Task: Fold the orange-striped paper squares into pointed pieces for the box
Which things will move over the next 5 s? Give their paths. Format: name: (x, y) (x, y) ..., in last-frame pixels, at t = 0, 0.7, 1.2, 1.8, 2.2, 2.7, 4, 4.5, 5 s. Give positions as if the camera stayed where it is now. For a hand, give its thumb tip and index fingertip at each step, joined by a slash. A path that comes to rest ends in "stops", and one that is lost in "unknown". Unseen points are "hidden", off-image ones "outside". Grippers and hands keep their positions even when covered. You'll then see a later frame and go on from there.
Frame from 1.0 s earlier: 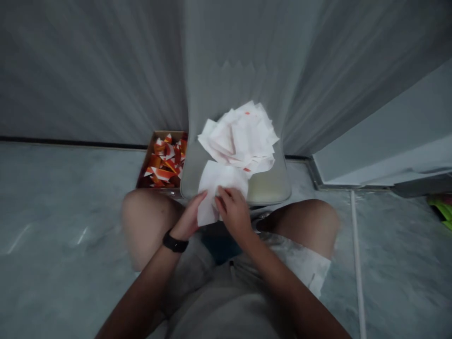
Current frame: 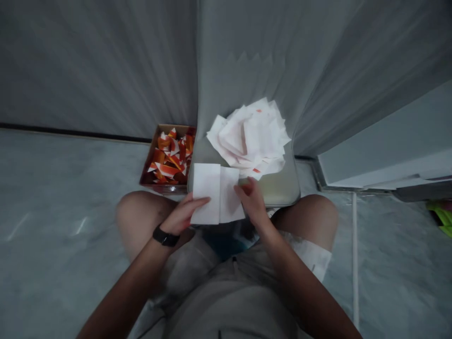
white paper square with orange marking: (219, 194) (276, 196) (255, 194) (266, 196) (262, 204) (236, 207) (205, 190) (206, 189) (211, 189)
left hand: (212, 199)/(214, 191) (272, 195)/(269, 191) (249, 197)/(242, 185) (265, 197)/(259, 175) (259, 192)/(246, 179) (235, 193)/(212, 173) (202, 180)/(204, 167) (212, 191)/(213, 172) (214, 188)/(216, 171)
right hand: (235, 186)/(245, 176) (296, 191)/(289, 186) (270, 196)/(271, 182) (284, 192)/(276, 191) (285, 200)/(275, 198) (255, 199)/(247, 194) (209, 188)/(209, 175) (219, 174)/(221, 169) (219, 170)/(219, 171)

